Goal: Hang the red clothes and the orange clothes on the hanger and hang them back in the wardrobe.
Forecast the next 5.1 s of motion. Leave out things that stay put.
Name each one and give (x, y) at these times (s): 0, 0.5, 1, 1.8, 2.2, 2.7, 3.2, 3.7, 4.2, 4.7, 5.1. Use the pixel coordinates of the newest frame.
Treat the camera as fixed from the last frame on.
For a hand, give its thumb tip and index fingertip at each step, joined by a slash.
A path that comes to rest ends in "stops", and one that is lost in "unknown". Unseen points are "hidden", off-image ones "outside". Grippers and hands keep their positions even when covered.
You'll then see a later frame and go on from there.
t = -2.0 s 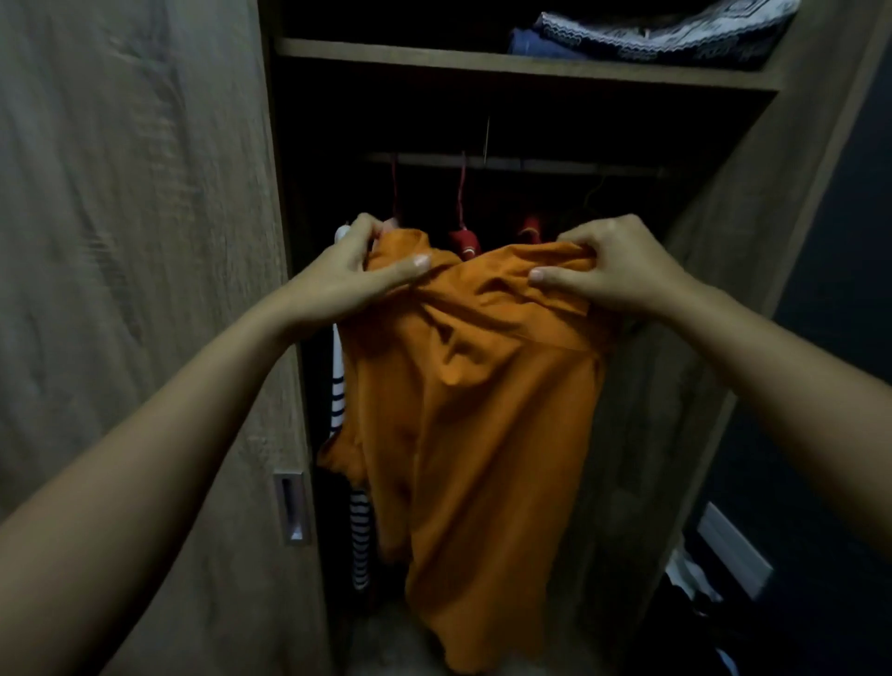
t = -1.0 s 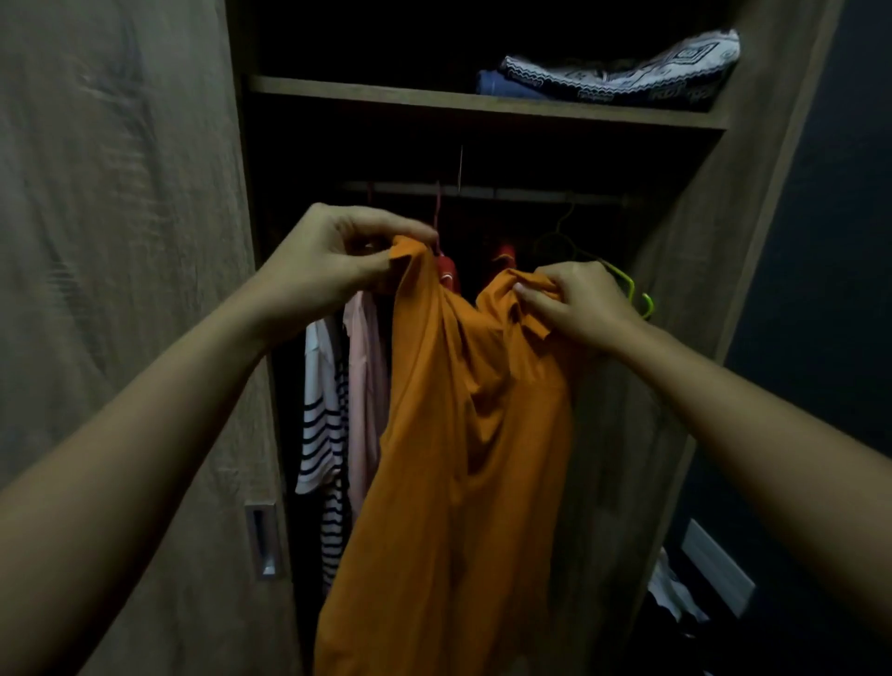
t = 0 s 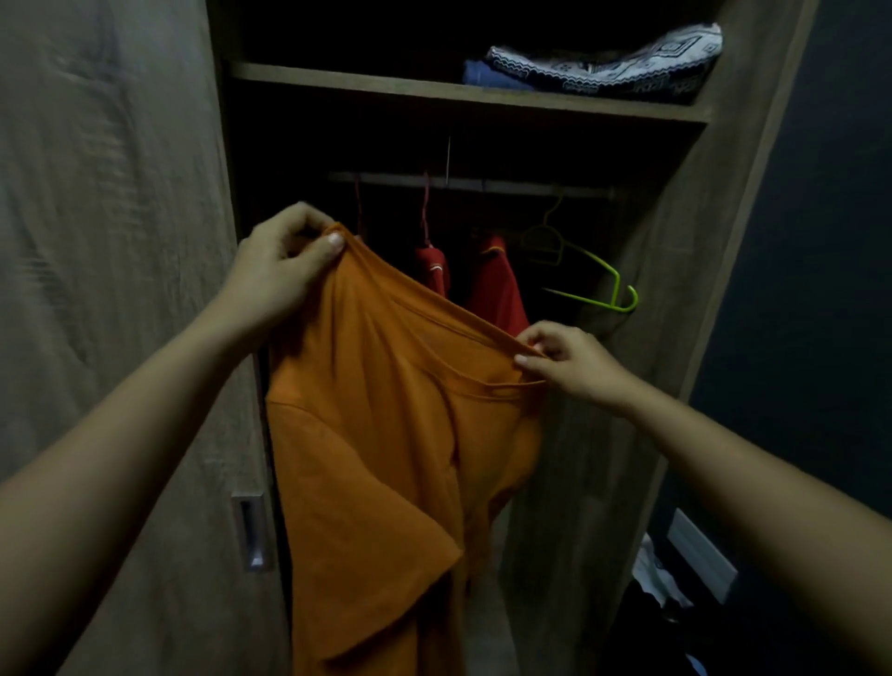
orange T-shirt: (390, 467) (444, 507) (612, 476) (634, 446) (623, 455) (619, 496) (571, 507) (545, 532) (499, 552) (433, 538) (391, 526)
lime green plastic hanger: (555, 256) (555, 256) (555, 256) (564, 240) (580, 222) (502, 270) (490, 374) (485, 365) (507, 411) (441, 397) (424, 370)
left hand: (341, 229)/(345, 228) (378, 324)/(378, 326) (551, 327)/(552, 319) (626, 249)/(623, 255) (616, 248)/(624, 241) (449, 315)/(459, 310) (400, 390)/(408, 379) (433, 437)/(427, 407) (363, 471)/(362, 488) (350, 405)/(351, 371) (297, 372)/(311, 368)
right hand: (514, 360)/(510, 349) (571, 386)/(533, 356) (644, 347)/(620, 321) (644, 352)/(622, 323) (643, 359)/(626, 326) (637, 369)/(625, 360) (559, 370)/(528, 331) (498, 322)/(508, 326) (524, 375)/(535, 371) (527, 386)/(522, 406) (520, 356)/(517, 386)

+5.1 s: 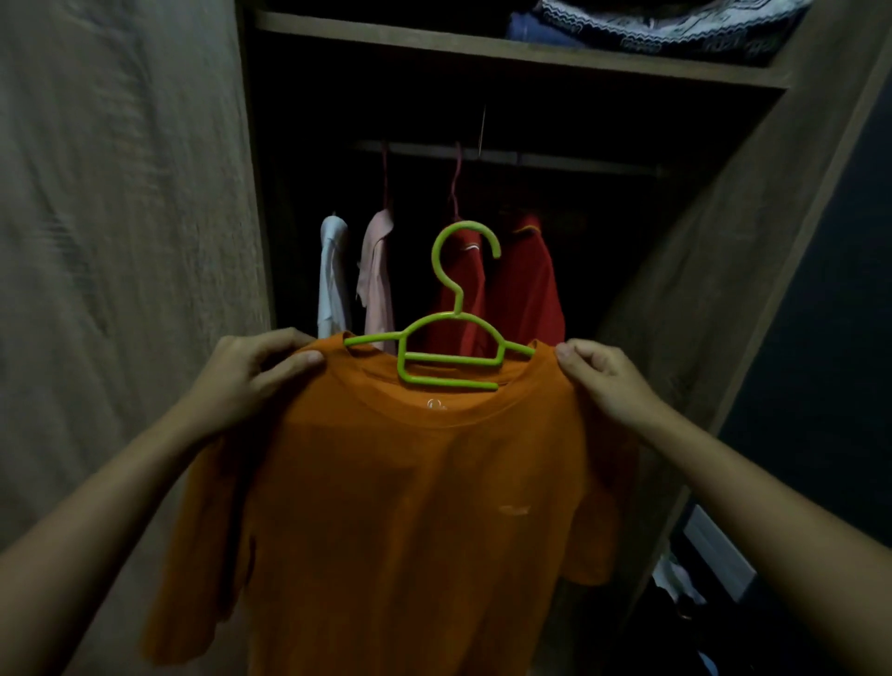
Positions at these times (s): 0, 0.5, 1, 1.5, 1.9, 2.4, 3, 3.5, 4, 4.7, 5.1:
orange T-shirt: (411, 523) (387, 495) (408, 505) (442, 521) (524, 539) (647, 456) (665, 379) (649, 349) (626, 368) (599, 375) (599, 375)
lime green plastic hanger: (452, 358) (389, 317) (441, 343) (505, 367) (609, 356) (640, 296) (627, 225) (608, 199) (594, 217) hidden hidden
left hand: (317, 355)/(332, 350) (275, 328)/(280, 336) (319, 330)/(335, 322) (401, 367)/(386, 382) (561, 391)/(545, 388) (589, 282)/(532, 255) (585, 268)/(555, 244) (590, 260)/(560, 235) (588, 260)/(554, 231) (357, 381)/(348, 336) (256, 427)/(264, 377)
right hand: (556, 348)/(550, 379) (579, 368)/(566, 392) (549, 348)/(541, 368) (561, 337)/(564, 323) (587, 349)/(573, 362) (654, 313)/(653, 302) (666, 250)/(651, 220) (645, 221)/(635, 205) (624, 236)/(623, 222) (376, 486)/(369, 456) (264, 555)/(273, 520)

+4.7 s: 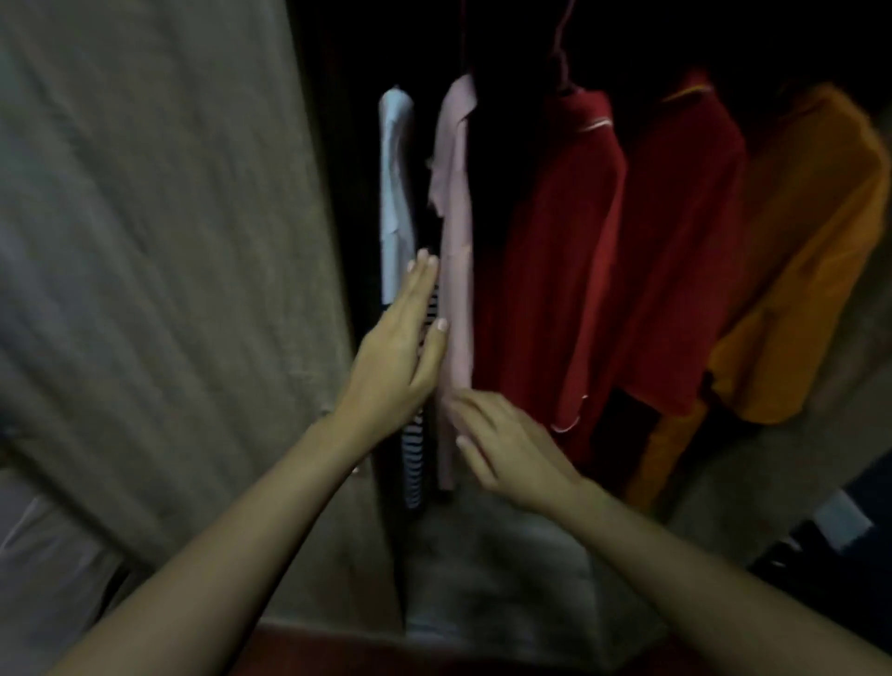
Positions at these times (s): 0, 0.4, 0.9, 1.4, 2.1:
wooden sliding wardrobe door: (174, 307) (174, 307) (204, 313) (395, 302) (615, 297)
left hand: (441, 315)/(428, 255) (324, 364)/(328, 307) (341, 365)/(377, 314) (554, 381)/(611, 343) (843, 412)/outside
right hand: (463, 437)/(452, 400) (343, 495)/(349, 457) (380, 481)/(363, 452) (577, 518)/(549, 476) (797, 553)/(758, 495)

